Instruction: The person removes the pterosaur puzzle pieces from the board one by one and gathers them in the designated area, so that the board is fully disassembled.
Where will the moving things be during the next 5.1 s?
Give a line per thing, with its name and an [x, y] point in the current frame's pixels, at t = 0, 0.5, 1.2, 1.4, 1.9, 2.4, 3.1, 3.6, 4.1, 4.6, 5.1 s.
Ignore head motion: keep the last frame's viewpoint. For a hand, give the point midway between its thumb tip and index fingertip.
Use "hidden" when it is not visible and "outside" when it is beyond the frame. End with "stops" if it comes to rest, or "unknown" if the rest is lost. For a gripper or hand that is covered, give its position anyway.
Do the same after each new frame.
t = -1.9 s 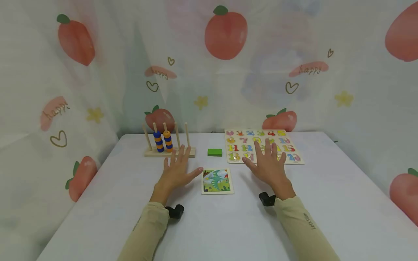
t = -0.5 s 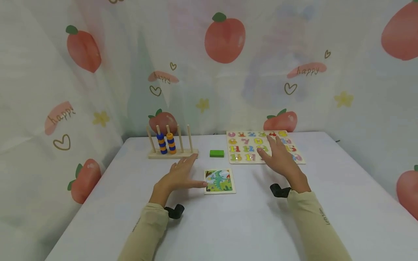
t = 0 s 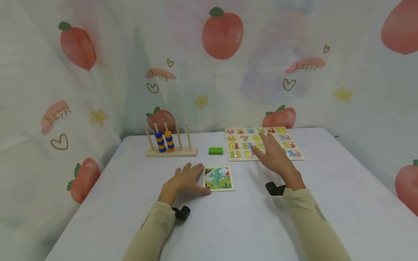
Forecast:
puzzle piece with dark green foliage: [210, 171] [210, 171] [210, 171] [210, 171] [212, 169] [213, 167] [214, 166] [231, 161] [251, 151] [271, 149] [284, 158]
right hand: [262, 142] [230, 155] [218, 172] [218, 172] [218, 170] [219, 167] [223, 163] [241, 157] [260, 147] [280, 144] [292, 153]

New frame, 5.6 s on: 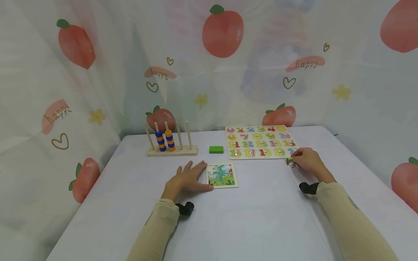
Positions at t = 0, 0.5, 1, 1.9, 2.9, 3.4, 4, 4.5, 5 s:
puzzle piece with teal pterosaur head: [221, 168] [221, 168] [221, 168] [221, 168] [221, 168] [220, 168] [220, 167] [224, 166] [235, 163]
right hand: [299, 159] [290, 151] [259, 148] [225, 163] [222, 170] [225, 165] [227, 164] [234, 162] [245, 159]

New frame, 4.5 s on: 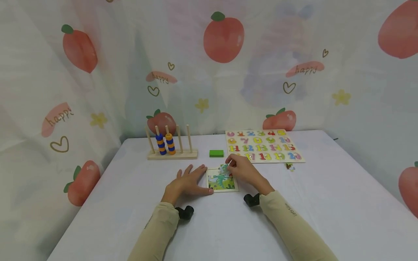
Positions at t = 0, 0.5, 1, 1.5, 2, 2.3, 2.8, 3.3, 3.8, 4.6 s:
puzzle piece with teal pterosaur head: [224, 169] [235, 167] [248, 164] [259, 160] [272, 161] [280, 161] [294, 161] [299, 164] [300, 165] hidden
right hand: [234, 166] [245, 162] [257, 159] [269, 156] [282, 158] [290, 157] [306, 159] [313, 162] [314, 164] [278, 152]

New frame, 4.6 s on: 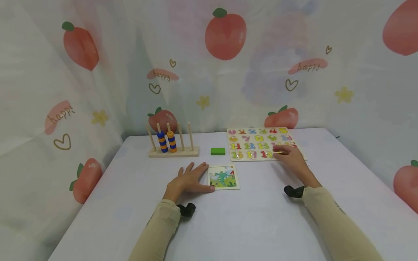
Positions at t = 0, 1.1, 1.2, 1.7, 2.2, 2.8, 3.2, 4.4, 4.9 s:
pale sky puzzle piece with red tip: [231, 170] [231, 170] [231, 170] [231, 170] [232, 169] [230, 169] [230, 169] [260, 159] [280, 157]
right hand: [280, 151] [237, 166] [236, 168] [234, 172] [235, 172] [239, 165] [240, 165] [268, 154] [288, 151]

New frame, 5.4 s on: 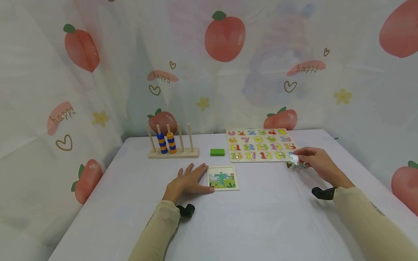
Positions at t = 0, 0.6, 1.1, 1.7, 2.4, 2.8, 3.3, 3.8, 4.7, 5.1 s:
pale sky puzzle piece with red tip: [295, 159] [304, 160] [312, 163] [313, 165] hidden hidden [312, 165] stops
right hand: [302, 154] [313, 155] [321, 158] [323, 160] [304, 152] [286, 151] [268, 153] [250, 157] [227, 171] [226, 174]

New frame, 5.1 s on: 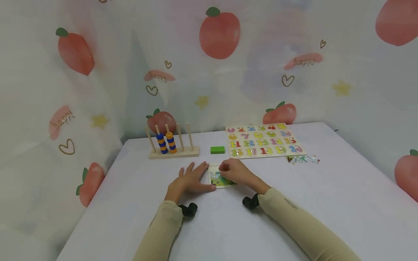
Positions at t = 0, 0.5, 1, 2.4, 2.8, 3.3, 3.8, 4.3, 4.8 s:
pale blue and green puzzle piece: [216, 177] [216, 177] [216, 177] [216, 177] [216, 177] [215, 175] [219, 172] [233, 169] [251, 165]
right hand: [227, 172] [227, 175] [227, 173] [227, 170] [223, 174] [224, 171] [228, 167] [242, 164] [259, 161]

